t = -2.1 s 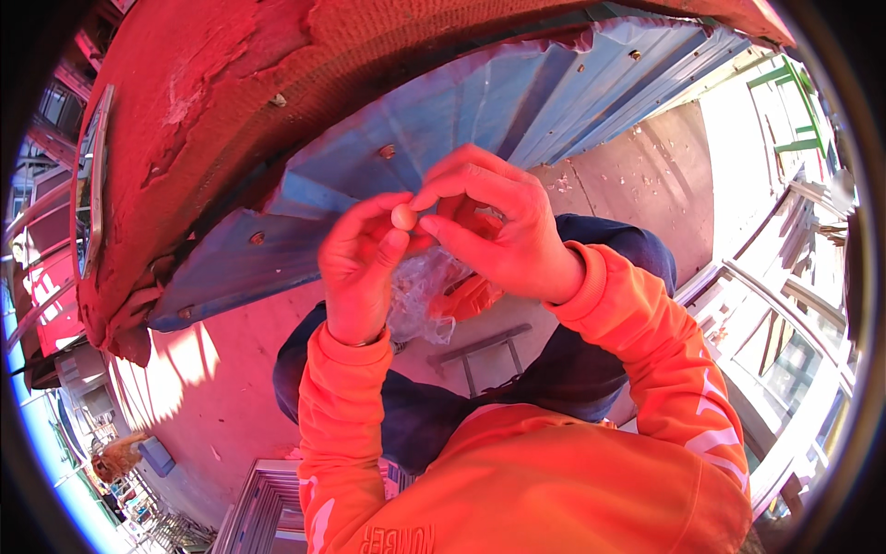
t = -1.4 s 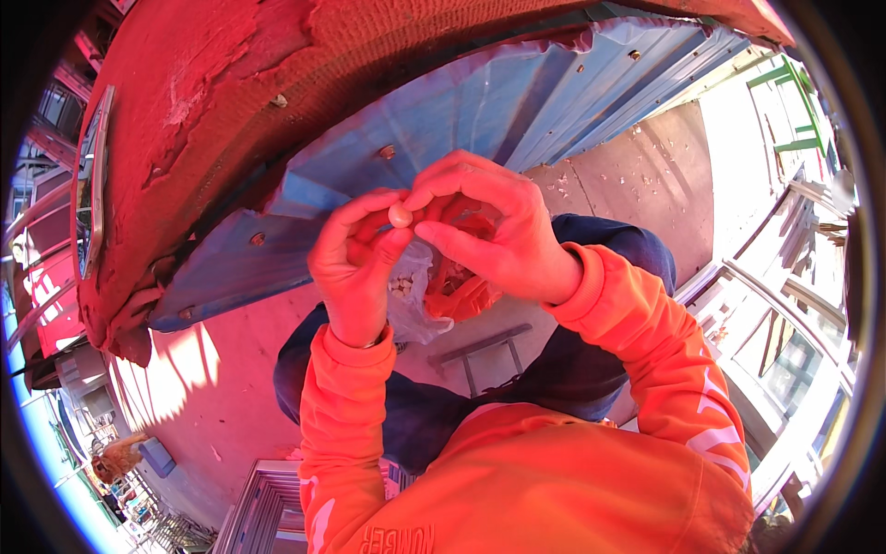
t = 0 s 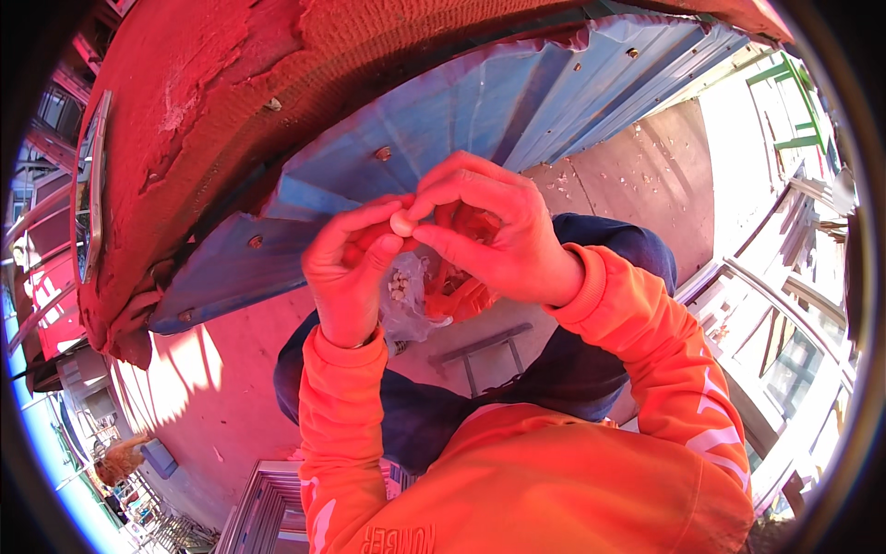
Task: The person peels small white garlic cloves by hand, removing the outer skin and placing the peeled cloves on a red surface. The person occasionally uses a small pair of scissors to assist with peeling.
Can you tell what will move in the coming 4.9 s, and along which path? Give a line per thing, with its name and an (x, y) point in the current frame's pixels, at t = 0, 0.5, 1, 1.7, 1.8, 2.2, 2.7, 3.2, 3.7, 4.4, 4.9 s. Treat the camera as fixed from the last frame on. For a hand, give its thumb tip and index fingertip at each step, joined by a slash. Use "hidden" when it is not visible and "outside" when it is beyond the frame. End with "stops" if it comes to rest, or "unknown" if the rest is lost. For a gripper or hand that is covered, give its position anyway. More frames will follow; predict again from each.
left hand: (398, 236)/(389, 204) (397, 235)/(386, 207) (392, 240)/(387, 214) (388, 235)/(399, 214) (387, 232)/(394, 211) (389, 233)/(396, 212) (396, 224)/(393, 200) (401, 229)/(395, 203) (401, 230)/(402, 208) (393, 230)/(401, 217) (392, 227)/(399, 206)
right hand: (426, 237)/(414, 218) (425, 240)/(425, 223) (427, 244)/(426, 214) (438, 238)/(429, 214) (441, 224)/(433, 207) (425, 230)/(425, 221) (424, 225)/(417, 204) (428, 226)/(418, 208) (427, 243)/(422, 222) (425, 248)/(426, 227) (427, 241)/(420, 215)

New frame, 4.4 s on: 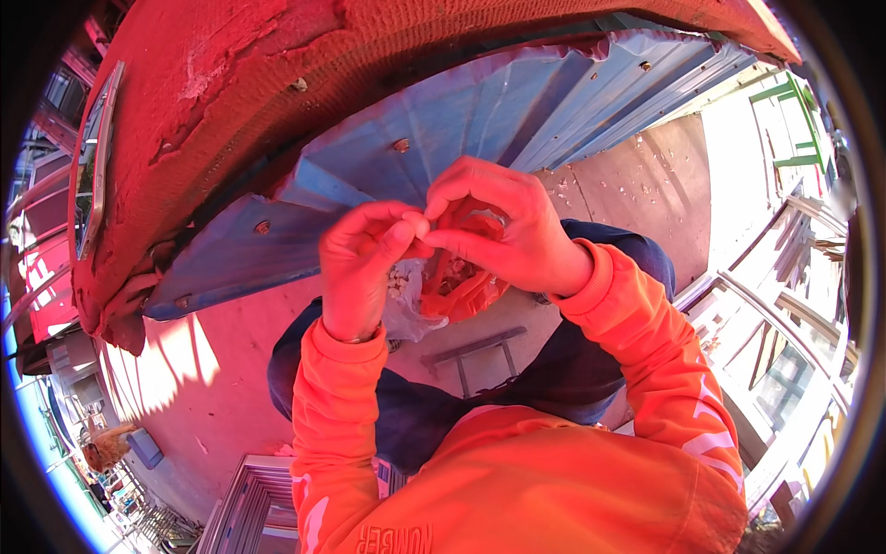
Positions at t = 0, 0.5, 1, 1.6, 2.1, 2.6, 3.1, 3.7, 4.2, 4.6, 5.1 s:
plump white garlic clove: (417, 224) (416, 220) (417, 224) (418, 235) (419, 232) (416, 230) (438, 267) hidden hidden hidden hidden
right hand: (435, 244)/(437, 222) (437, 237)/(432, 210) (438, 240)/(434, 215) (440, 244)/(434, 228) (443, 243)/(438, 230) (439, 243)/(445, 230) (436, 206)/(447, 194) (431, 204)/(444, 193) (453, 195)/(483, 191) outside outside

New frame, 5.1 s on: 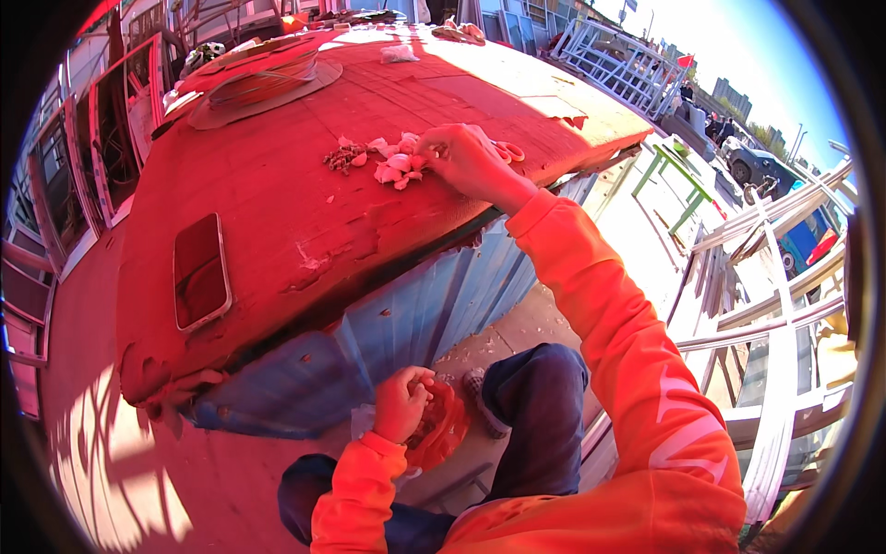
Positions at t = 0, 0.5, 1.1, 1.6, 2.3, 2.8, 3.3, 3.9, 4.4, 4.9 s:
slender garlic clove: (419, 159) (450, 314) (429, 362) (432, 381) (419, 378) (416, 377) (419, 377) (403, 377) (428, 388) (431, 392)
small orange-handled scissors: (503, 150) (503, 150) (503, 150) (503, 150) (489, 146) (482, 139) (508, 148) (470, 361) (471, 405) (468, 407)
left hand: (419, 386)/(431, 375) (423, 368)/(428, 347) (418, 365)/(417, 357) (425, 381)/(425, 363) (415, 371)/(416, 365) (416, 374)/(418, 364) (419, 374)/(423, 370) (411, 374)/(418, 367) (432, 393)/(435, 376) (435, 396)/(436, 385)
right hand: (427, 158)/(425, 152) (462, 318)/(460, 303) (438, 368)/(433, 353) (438, 379)/(434, 370) (489, 155)/(507, 151) (480, 148)/(498, 148) (510, 171)/(513, 159) (486, 385)/(479, 362) (485, 422)/(475, 396) (479, 425)/(471, 399)

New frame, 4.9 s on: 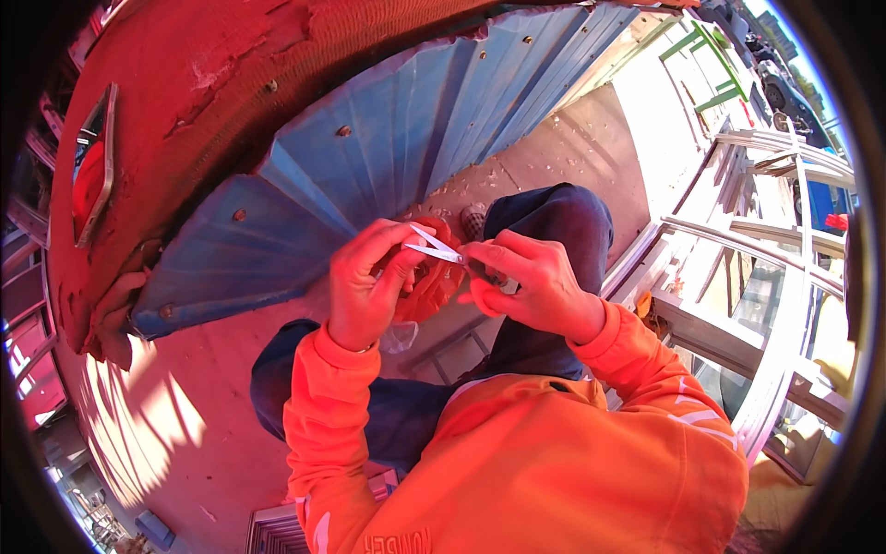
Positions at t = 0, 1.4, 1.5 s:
left hand: (419, 249)/(421, 233) (429, 261)/(441, 241) (428, 260)/(440, 240)
right hand: (478, 287)/(469, 252) (468, 315)/(461, 264) (471, 310)/(464, 261)

